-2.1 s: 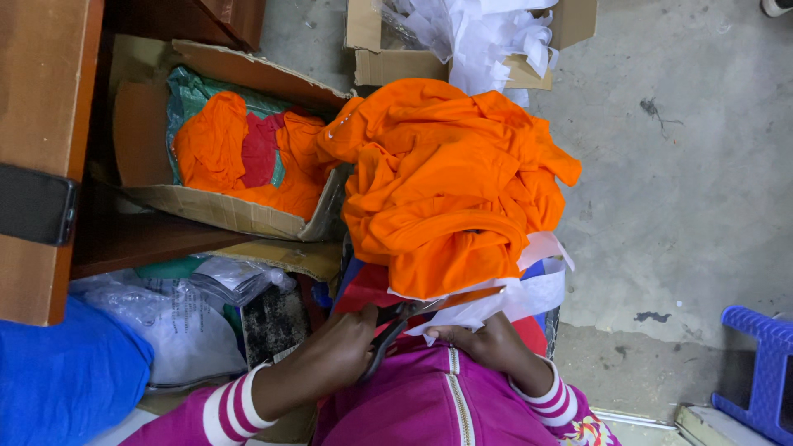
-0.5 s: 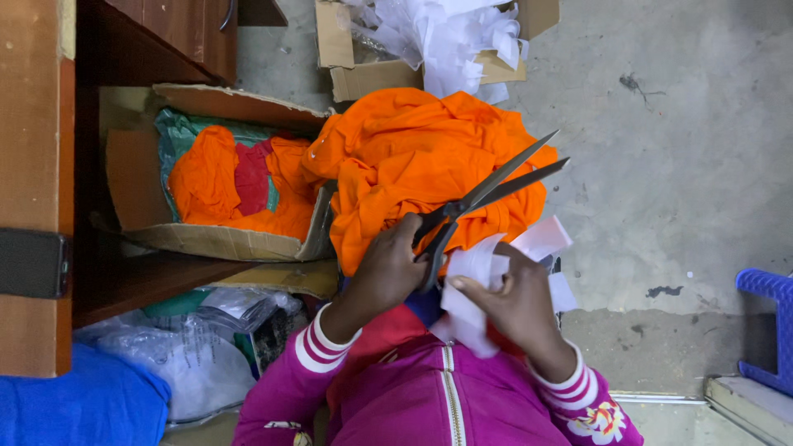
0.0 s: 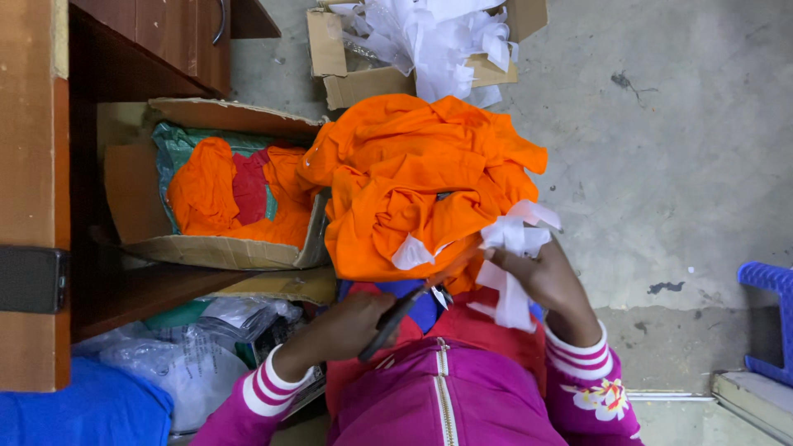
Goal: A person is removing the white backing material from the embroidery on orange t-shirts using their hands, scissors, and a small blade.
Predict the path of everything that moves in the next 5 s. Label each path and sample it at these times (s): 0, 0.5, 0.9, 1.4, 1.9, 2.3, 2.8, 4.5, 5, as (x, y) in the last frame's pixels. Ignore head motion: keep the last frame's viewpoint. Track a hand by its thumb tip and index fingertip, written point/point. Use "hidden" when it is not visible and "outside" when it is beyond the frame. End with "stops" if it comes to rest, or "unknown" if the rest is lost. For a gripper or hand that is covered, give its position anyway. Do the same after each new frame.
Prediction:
black-handled scissors: (419, 291) (411, 279) (421, 285) (402, 290) (376, 313) (378, 328) (389, 323) (315, 224) outside
orange t-shirt: (409, 225) (410, 221) (413, 226) (413, 226) (408, 236) (413, 237) (409, 245) (388, 211) (186, 374)
bunch of white backing strips: (513, 254) (514, 252) (505, 255) (505, 259) (490, 274) (488, 274) (485, 274) (461, 284) (496, 298)
left hand: (404, 347)/(389, 338) (391, 318)/(383, 302) (398, 320)/(397, 283) (364, 327)/(359, 314) (325, 352)/(329, 338) (328, 371)/(330, 363) (343, 367)/(345, 356) (334, 253)/(329, 238) (96, 443)/outside
right hand: (486, 260)/(489, 265) (478, 280)/(479, 273) (477, 296)/(477, 282) (458, 298)/(444, 293) (449, 284)/(452, 265) (467, 289)/(473, 304) (446, 312)/(486, 321) (473, 296)/(482, 290) (497, 283)/(496, 269)

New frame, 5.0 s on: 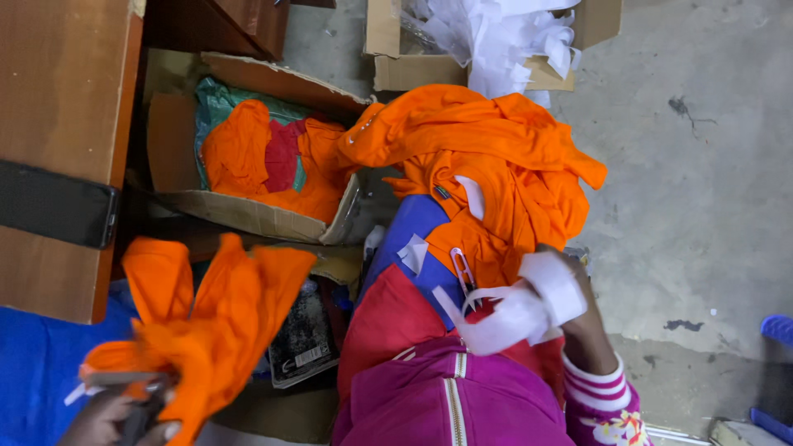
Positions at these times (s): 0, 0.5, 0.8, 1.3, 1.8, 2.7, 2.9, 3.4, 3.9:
black-handled scissors: (143, 390) (383, 214) (423, 226) (420, 47) (439, 26) (69, 64) (56, 60) (66, 77) (66, 77)
orange t-shirt: (204, 328) (291, 309) (291, 309) (291, 309) (291, 309) (291, 309) (291, 309) (285, 326) (359, 227)
bunch of white backing strips: (520, 307) (621, 28) outside (501, 20) stops
small white backing scrap: (413, 254) (413, 254) (424, 195) (445, 85) hidden hidden hidden hidden hidden
left hand: (121, 379)/(105, 389) (404, 272)/(390, 259) (414, 267)/(405, 258) (443, 95)/(427, 65) (451, 77)/(430, 76) (76, 87)/(63, 104) (120, 121)/(123, 125) (306, 302)/(302, 288) (449, 334)/(442, 275)
right hand: (530, 293)/(530, 279) (659, 14)/outside outside outside (512, 125)/(513, 117) (528, 199)/(529, 174) (537, 208)/(532, 186) (534, 205)/(533, 190) (503, 260)/(468, 233)

